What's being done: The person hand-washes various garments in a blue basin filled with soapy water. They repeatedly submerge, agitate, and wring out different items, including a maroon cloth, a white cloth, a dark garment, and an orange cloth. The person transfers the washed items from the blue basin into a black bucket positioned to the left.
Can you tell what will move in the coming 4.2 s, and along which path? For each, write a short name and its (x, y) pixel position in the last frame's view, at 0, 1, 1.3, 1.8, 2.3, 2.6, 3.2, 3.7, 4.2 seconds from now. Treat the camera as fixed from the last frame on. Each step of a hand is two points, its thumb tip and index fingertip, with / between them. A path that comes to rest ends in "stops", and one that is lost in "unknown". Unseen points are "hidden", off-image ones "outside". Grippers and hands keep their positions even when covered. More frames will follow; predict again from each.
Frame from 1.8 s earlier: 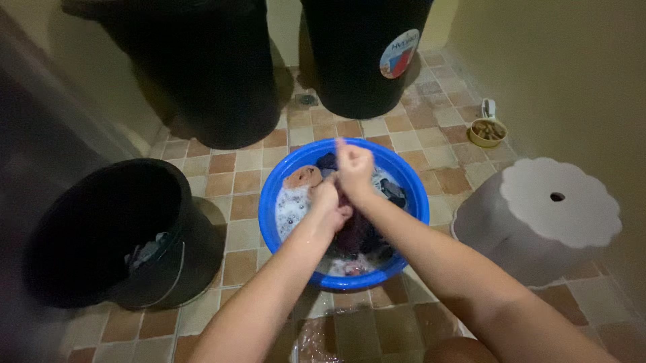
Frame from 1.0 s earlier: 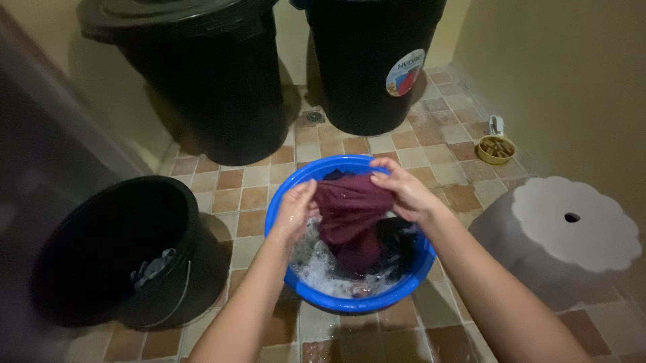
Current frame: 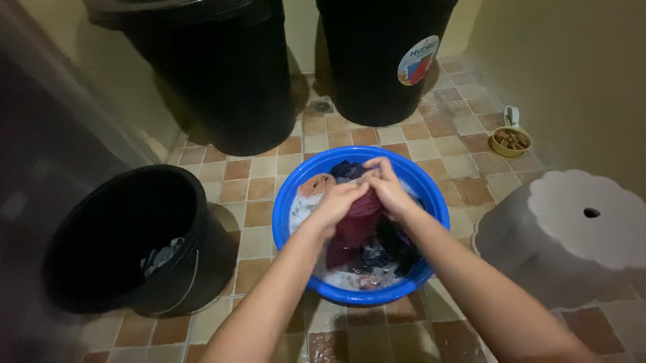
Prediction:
maroon cloth: (355, 224) (359, 249) (362, 221) (363, 202) (359, 240) (363, 214) (348, 199) (359, 243) (330, 234)
left hand: (365, 184)/(373, 194) (349, 184)/(361, 193) (363, 187)/(369, 200) (306, 171)/(321, 176) (365, 186)/(368, 202) (361, 186)/(361, 184) (301, 158)/(294, 155) (338, 182)/(349, 185) (301, 217)/(299, 218)
right hand: (365, 172)/(364, 170) (341, 164)/(343, 187) (385, 149)/(379, 171) (394, 161)/(376, 170) (357, 152)/(360, 174) (380, 153)/(383, 165) (372, 173)/(361, 183) (326, 160)/(336, 182) (336, 220)/(343, 218)

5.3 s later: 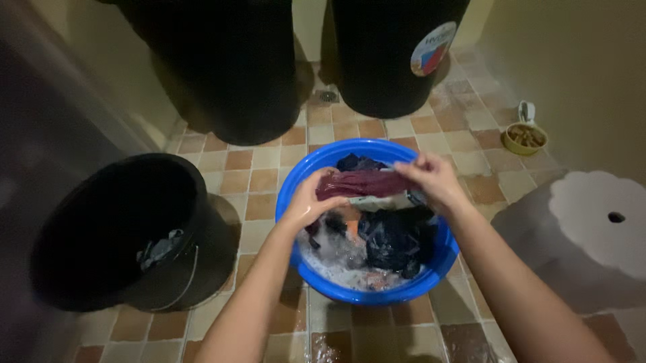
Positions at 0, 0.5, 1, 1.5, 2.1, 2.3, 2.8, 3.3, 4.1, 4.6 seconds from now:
maroon cloth: (363, 184) (356, 171) (362, 191) (352, 205) (341, 181) (251, 175) (139, 264) hidden hidden hidden
pale greenish-white cloth: (382, 203) (382, 203) (382, 203) (382, 203) (382, 203) (382, 203) (382, 203) (371, 187) (380, 171) (379, 144)
left hand: (347, 202)/(335, 183) (336, 156)/(339, 155) (378, 185)/(387, 163) (331, 162)/(348, 179) (333, 190)/(321, 174) (241, 165)/(227, 152) (166, 215)/(163, 206) (348, 216)/(350, 204) (357, 192)/(356, 178) (357, 161)/(355, 161)
right hand: (397, 168)/(412, 169) (360, 183)/(361, 166) (347, 223)/(352, 218) (342, 215)/(347, 209) (339, 206)/(347, 171) (316, 204)/(316, 171) (335, 206)/(329, 199) (392, 200)/(389, 192) (387, 158)/(392, 165) (394, 116)/(402, 118)

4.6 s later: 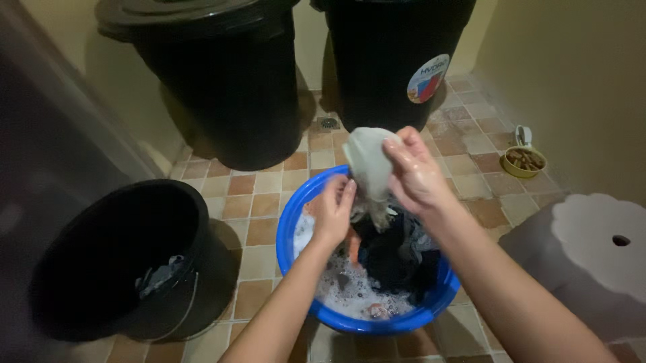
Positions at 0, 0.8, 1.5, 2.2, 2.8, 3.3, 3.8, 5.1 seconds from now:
pale greenish-white cloth: (371, 169) (327, 203) (328, 238) (342, 245) (332, 241) (336, 217) (352, 235) (344, 238)
left hand: (354, 184)/(352, 184) (289, 154)/(311, 150) (327, 223)/(326, 207) (332, 227)/(337, 220) (325, 259)/(324, 258) (321, 187)/(332, 195) (327, 248)/(335, 224) (326, 214)/(327, 216)
right hand: (387, 142)/(395, 144) (376, 226)/(368, 219) (369, 262)/(357, 242) (344, 238)/(347, 223) (347, 271)/(341, 269) (350, 207)/(359, 217) (358, 207)/(370, 210) (371, 232)/(367, 236)

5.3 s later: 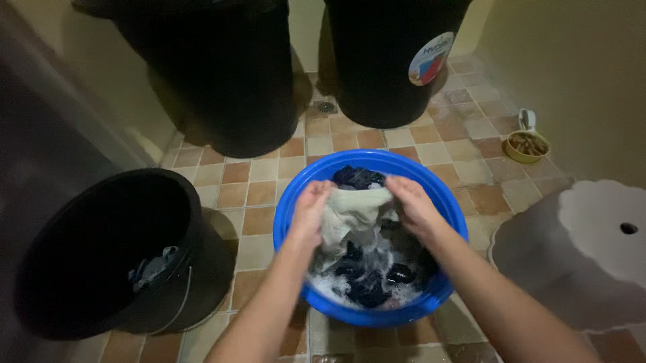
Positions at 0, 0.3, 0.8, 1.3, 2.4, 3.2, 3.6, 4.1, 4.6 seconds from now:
pale greenish-white cloth: (352, 214) (365, 250) (367, 224) (372, 199) (362, 197) (374, 236) (365, 225) (367, 206) (372, 243)
left hand: (328, 182)/(333, 188) (348, 191)/(363, 190) (370, 200)/(378, 202) (341, 169)/(361, 176) (347, 170)/(333, 148) (360, 183)/(373, 185) (367, 186)/(354, 196) (334, 161)/(337, 165) (365, 188)/(375, 194)
right hand: (388, 182)/(382, 188) (326, 192)/(332, 205) (382, 175)/(381, 187) (397, 157)/(380, 166) (383, 200)/(372, 194) (363, 164)/(372, 182) (382, 181)/(368, 172) (396, 160)/(384, 174) (359, 169)/(369, 184)

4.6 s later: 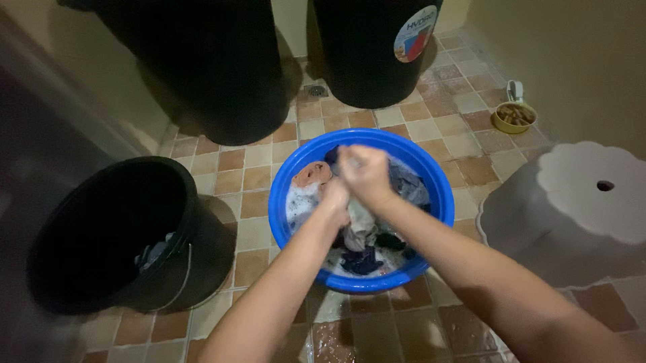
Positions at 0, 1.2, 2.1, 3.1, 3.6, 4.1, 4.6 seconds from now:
pale greenish-white cloth: (358, 222) (354, 189) (343, 210) (351, 223) (342, 222) (370, 174) (352, 164)
left hand: (351, 171)/(361, 176) (333, 164)/(332, 162) (341, 168)/(350, 170) (330, 244)/(326, 221) (346, 231)/(341, 191) (357, 189)/(342, 167) (354, 153)/(335, 145)
right hand: (340, 150)/(350, 164) (363, 167)/(355, 160) (336, 149)/(339, 156) (350, 248)/(349, 240) (324, 202)/(327, 205) (412, 150)/(412, 149) (364, 183)/(355, 161)

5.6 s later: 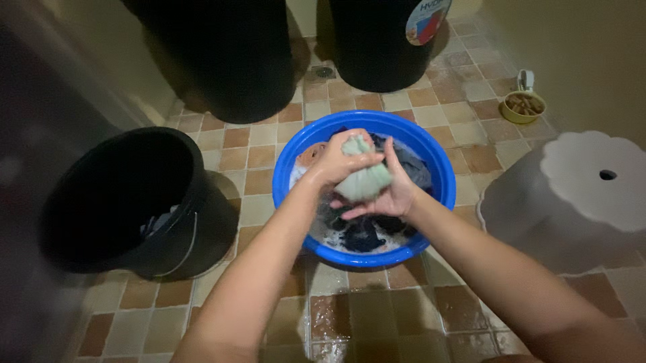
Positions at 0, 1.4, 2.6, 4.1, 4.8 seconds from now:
pale greenish-white cloth: (362, 173) (328, 155) (158, 228) stops
dark navy garment: (361, 235) (361, 235) (353, 230) (361, 160) (360, 184)
left hand: (380, 158)/(370, 150) (314, 129)/(315, 138) (330, 212)/(333, 207) (316, 133)/(335, 136) (341, 165)/(350, 174)
right hand: (392, 139)/(337, 167) (324, 182)/(338, 144) (366, 240)/(364, 229) (395, 143)/(384, 133) (389, 141)/(388, 147)

